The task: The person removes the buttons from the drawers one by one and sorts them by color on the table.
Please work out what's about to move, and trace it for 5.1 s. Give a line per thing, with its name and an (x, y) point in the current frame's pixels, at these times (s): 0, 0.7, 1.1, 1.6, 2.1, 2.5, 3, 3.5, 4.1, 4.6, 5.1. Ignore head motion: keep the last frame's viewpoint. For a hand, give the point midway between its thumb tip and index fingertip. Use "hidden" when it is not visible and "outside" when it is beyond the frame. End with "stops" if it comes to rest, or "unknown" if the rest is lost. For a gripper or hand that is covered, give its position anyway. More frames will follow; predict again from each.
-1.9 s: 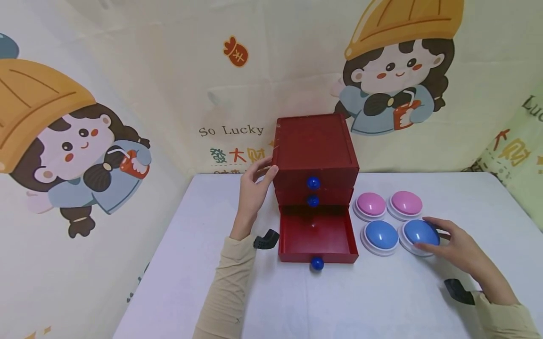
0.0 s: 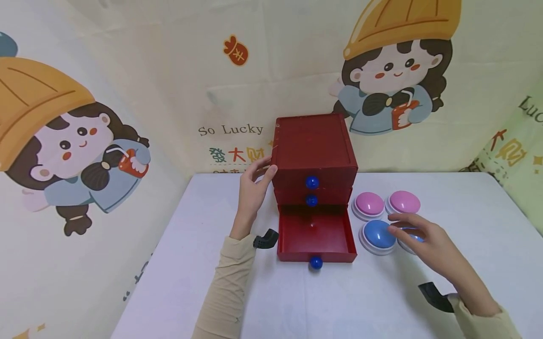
right hand: (392, 226) (368, 239) (355, 247) (343, 258) (337, 264) (333, 270) (327, 272) (321, 274) (317, 276) (314, 272) (314, 271)

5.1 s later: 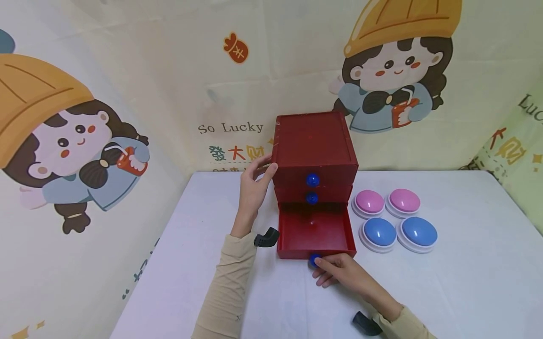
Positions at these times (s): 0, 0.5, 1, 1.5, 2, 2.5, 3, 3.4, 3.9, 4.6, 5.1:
red drawer with blue knob: (316, 236) (315, 234) (315, 231) (314, 228) (314, 224) (313, 220) (313, 218) (313, 217) (313, 215) stops
right hand: (315, 270) (314, 267) (314, 262) (313, 256) (312, 251) (312, 245) (311, 239) (312, 236) (312, 233) (311, 229) (311, 226)

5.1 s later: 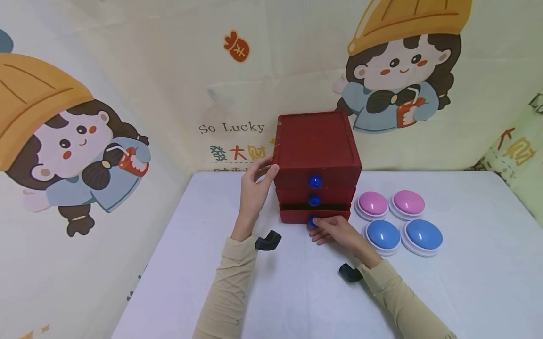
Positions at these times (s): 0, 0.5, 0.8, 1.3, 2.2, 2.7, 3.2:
right hand: (312, 228) (312, 226) (312, 224) (312, 221) (312, 219) (316, 220) (324, 219)

